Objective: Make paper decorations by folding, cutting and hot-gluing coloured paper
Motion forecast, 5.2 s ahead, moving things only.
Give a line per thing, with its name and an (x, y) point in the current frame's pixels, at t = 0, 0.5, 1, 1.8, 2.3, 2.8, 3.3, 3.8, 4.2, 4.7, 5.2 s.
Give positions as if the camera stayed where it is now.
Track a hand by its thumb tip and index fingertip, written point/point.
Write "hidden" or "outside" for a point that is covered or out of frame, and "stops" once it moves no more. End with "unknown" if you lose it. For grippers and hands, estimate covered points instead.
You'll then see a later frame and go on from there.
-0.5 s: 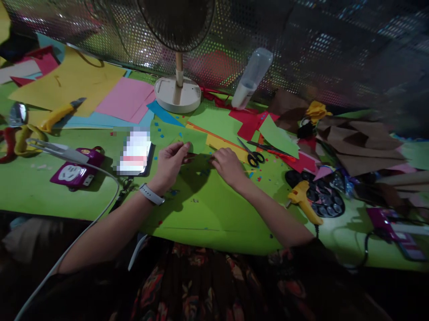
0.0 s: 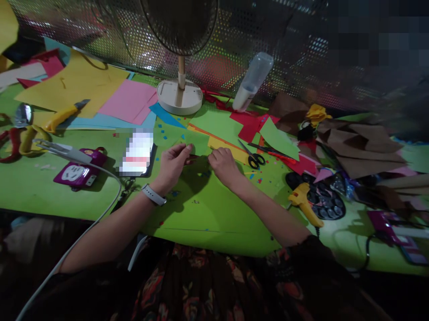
tiny blue paper dot: hidden hidden hidden hidden (221, 153) (210, 147) (208, 147) (208, 147) (207, 146) hidden hidden
left hand: (195, 147)/(192, 149) (196, 147)/(193, 150) (196, 148)/(194, 151) (195, 147)/(194, 150) (198, 150)/(197, 153) (208, 157)/(205, 161) stops
right hand: (215, 159)/(210, 161) (217, 155)/(216, 158) (218, 158)/(216, 160) (221, 159)/(215, 162) (222, 153)/(221, 154) (213, 147)/(211, 150) (210, 147)/(209, 150) (210, 146)/(208, 148) (210, 146)/(206, 149) (213, 144)/(207, 143) (206, 158)/(202, 142)

